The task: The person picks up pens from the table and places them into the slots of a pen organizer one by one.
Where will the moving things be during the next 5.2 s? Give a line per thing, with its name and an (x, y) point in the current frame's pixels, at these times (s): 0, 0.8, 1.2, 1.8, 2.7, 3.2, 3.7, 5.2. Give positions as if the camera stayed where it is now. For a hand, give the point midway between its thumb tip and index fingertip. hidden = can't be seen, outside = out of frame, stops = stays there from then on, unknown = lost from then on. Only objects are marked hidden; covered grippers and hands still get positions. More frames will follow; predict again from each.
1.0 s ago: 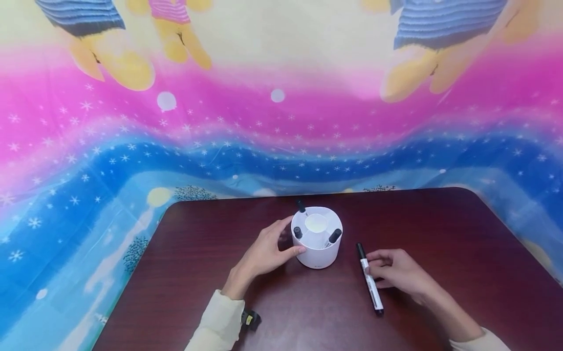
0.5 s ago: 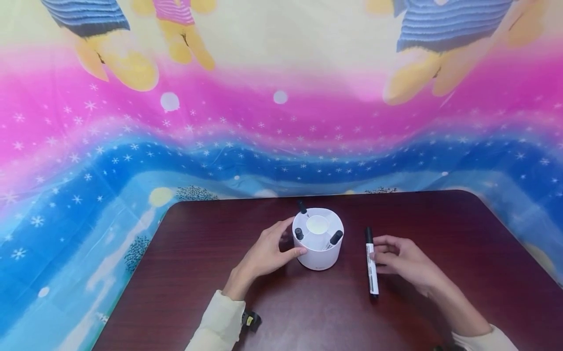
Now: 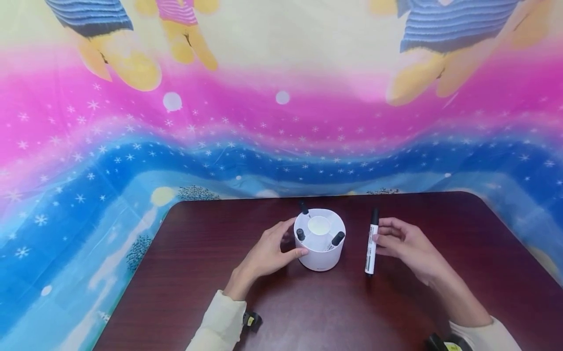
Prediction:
white marker with black cap: (372, 244) (369, 216) (367, 212) (361, 209) (349, 217) (347, 218) (345, 220) (338, 232)
right hand: (376, 230) (376, 210) (374, 207) (367, 205) (356, 209) stops

